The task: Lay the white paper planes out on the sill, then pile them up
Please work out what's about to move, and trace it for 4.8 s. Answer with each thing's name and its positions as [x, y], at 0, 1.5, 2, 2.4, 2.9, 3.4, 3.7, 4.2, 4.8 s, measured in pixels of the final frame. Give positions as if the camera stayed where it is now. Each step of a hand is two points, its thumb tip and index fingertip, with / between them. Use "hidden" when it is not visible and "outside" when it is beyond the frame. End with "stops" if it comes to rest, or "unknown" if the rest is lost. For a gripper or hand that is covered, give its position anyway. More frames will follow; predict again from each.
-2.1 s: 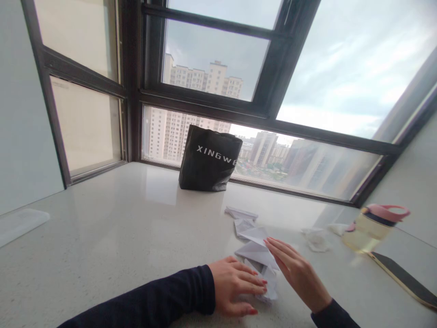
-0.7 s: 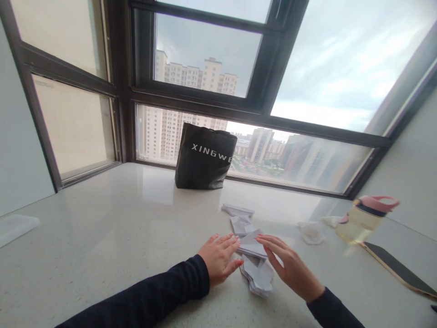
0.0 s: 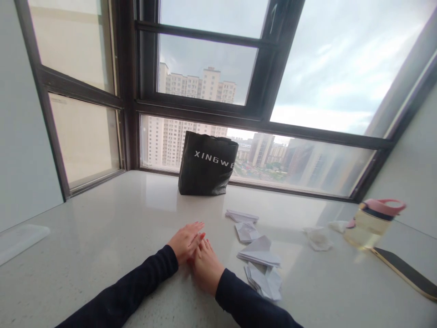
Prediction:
left hand: [202, 237]/[205, 228] [200, 244]/[206, 239] [200, 245]/[206, 239] [200, 245]/[206, 239] [200, 244]/[207, 239] [200, 245]/[206, 239] [199, 245]/[206, 239] [200, 244]/[207, 240] [268, 303]/[274, 271]
right hand: [190, 261]/[189, 241] [192, 258]/[189, 243] [191, 258]/[190, 244] [191, 258]/[190, 243] [191, 258]/[190, 243] [191, 258]/[190, 244] [191, 259]/[190, 243] [191, 261]/[190, 244] [250, 215]/[248, 208]

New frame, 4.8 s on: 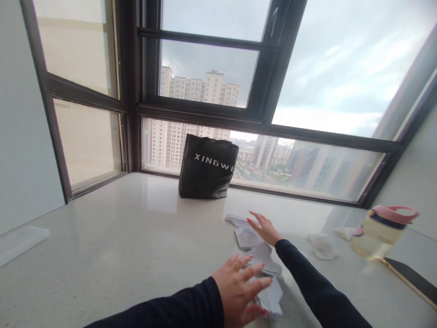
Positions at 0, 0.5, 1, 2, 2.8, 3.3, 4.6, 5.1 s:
bunch of white paper planes: [263, 261] [242, 251] [221, 257] stops
left hand: [267, 318]/[274, 283] [237, 266]/[244, 263] [198, 249]/[213, 235] [204, 246]/[204, 231] [212, 250]/[209, 234] [212, 250]/[208, 234] [209, 252]/[210, 232] [203, 246]/[206, 229]
right hand: [250, 221]/[249, 213] [236, 230]/[233, 228] [241, 229]/[242, 222] [244, 231]/[241, 224] [243, 244]/[241, 231] [243, 246]/[241, 232] [243, 246]/[240, 232] [243, 237]/[241, 230]

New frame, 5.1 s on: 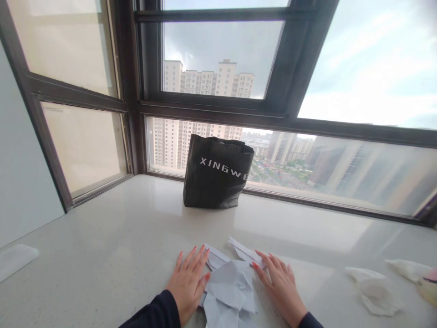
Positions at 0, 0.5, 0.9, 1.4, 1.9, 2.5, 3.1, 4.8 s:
bunch of white paper planes: [229, 289] [229, 291] [225, 295] [220, 293] [221, 297] [215, 296] [218, 295] [222, 291]
narrow white paper plane: [244, 252] [233, 258] [239, 258] [232, 265] [238, 264] hidden hidden hidden
left hand: [205, 276]/[209, 253] outside/[234, 293] [203, 273]/[210, 259] [191, 268]/[203, 253] [196, 260]/[199, 248] [204, 269]/[204, 246] [197, 263]/[202, 249] [206, 270]/[206, 250]
right hand: [256, 266]/[254, 254] [252, 281]/[239, 262] [254, 268]/[245, 260] [240, 277]/[242, 255] [252, 268]/[248, 255] outside/[222, 277] [245, 282]/[232, 270] unknown

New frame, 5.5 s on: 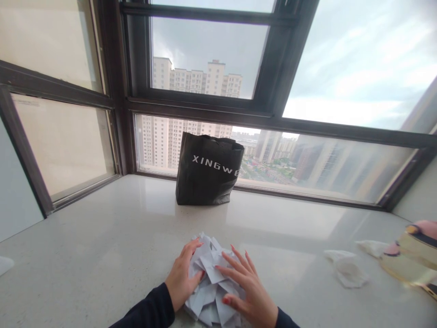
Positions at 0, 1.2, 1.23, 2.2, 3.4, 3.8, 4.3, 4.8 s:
bunch of white paper planes: [213, 283] [210, 279] [210, 279] [210, 279] [208, 282] [207, 290] [210, 247] [203, 278]
left hand: [200, 274]/[202, 247] [192, 251]/[195, 232] [193, 252]/[195, 233] [199, 241]/[204, 232] [191, 232]/[190, 208] [196, 302]/[202, 255] [195, 236]/[196, 229] [173, 245]/[173, 227]
right hand: [224, 300]/[218, 262] [230, 262]/[233, 241] [228, 266]/[232, 241] [241, 288]/[231, 244] [236, 269]/[226, 252] outside/[205, 272] [237, 244]/[229, 236] [239, 252]/[240, 225]

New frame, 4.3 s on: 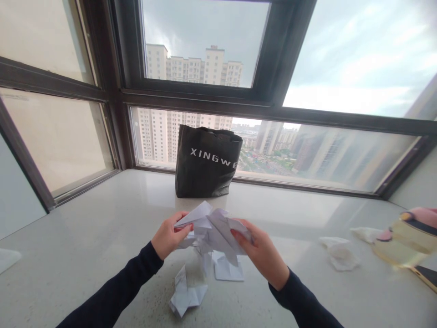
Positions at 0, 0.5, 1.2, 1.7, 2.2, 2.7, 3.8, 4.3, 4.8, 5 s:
bunch of white paper planes: [208, 237] [202, 265] [207, 258] [203, 256] [188, 251] [167, 253] [145, 248] stops
left hand: [194, 227]/[194, 220] [173, 236]/[173, 219] [184, 282]/[197, 249] [205, 273]/[200, 241] [216, 284]/[218, 260] [210, 272]/[211, 250] [197, 269]/[197, 245] [213, 278]/[207, 251] [214, 275]/[214, 250] [214, 275]/[214, 250]
right hand: [234, 233]/[226, 226] [236, 240]/[238, 216] [232, 268]/[229, 230] [223, 290]/[220, 246] [214, 232]/[207, 229] [213, 234]/[206, 225] [221, 264]/[212, 247] [218, 264]/[211, 247] [215, 270]/[211, 246] [216, 270]/[211, 246]

